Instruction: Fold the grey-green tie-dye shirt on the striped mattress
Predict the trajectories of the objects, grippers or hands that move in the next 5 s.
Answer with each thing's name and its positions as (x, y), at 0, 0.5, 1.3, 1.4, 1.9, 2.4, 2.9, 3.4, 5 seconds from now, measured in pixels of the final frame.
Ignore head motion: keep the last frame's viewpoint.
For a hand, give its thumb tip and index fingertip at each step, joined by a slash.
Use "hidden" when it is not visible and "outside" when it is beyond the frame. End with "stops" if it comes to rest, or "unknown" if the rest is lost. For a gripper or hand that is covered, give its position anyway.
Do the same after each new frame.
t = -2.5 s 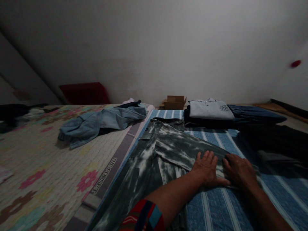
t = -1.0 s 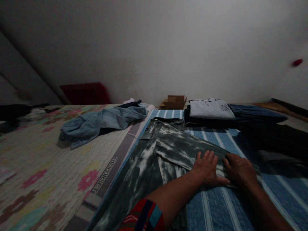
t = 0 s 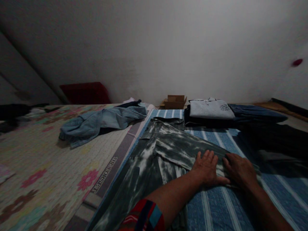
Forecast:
left hand: (231, 180)/(217, 157) (233, 182)/(217, 156) (228, 172)/(218, 154) (227, 172)/(217, 154) (223, 168)/(214, 152) (214, 159)/(204, 146) (213, 157)/(202, 145) (212, 155)/(201, 144) (213, 154)/(201, 143)

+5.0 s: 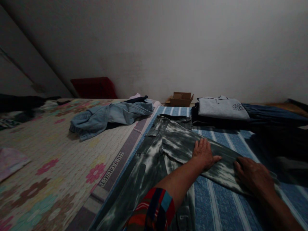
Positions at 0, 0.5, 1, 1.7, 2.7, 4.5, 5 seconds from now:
left hand: (223, 155)/(209, 143) (227, 161)/(212, 146) (227, 161)/(212, 146) (226, 161)/(212, 146) (226, 160)/(212, 146) (224, 160)/(211, 146) (223, 160)/(211, 146)

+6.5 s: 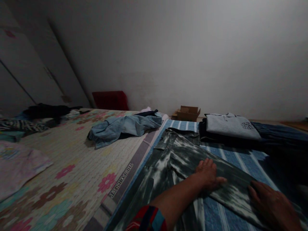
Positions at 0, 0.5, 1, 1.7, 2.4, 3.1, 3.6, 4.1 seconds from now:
grey-green tie-dye shirt: (179, 176) (179, 176) (179, 176) (181, 165) stops
left hand: (227, 180)/(216, 164) (175, 142)/(174, 139) (178, 146)/(174, 139) (176, 145)/(173, 137) (176, 145)/(169, 140) (175, 146)/(171, 140) (176, 148)/(172, 142) (176, 149)/(171, 142)

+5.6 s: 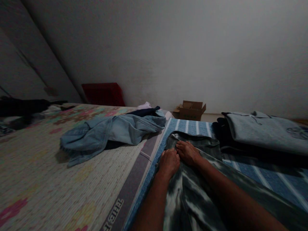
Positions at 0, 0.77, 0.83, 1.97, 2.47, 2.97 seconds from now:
left hand: (177, 155)/(178, 155) (179, 154)/(179, 148) (179, 154)/(179, 148) (174, 154)/(172, 140) (173, 153)/(176, 148) (173, 153)/(176, 150)
right hand: (177, 150)/(175, 151) (177, 140)/(178, 141) (176, 139)/(179, 142) (174, 150)/(172, 152) (183, 147)/(180, 151) (177, 147)/(181, 147)

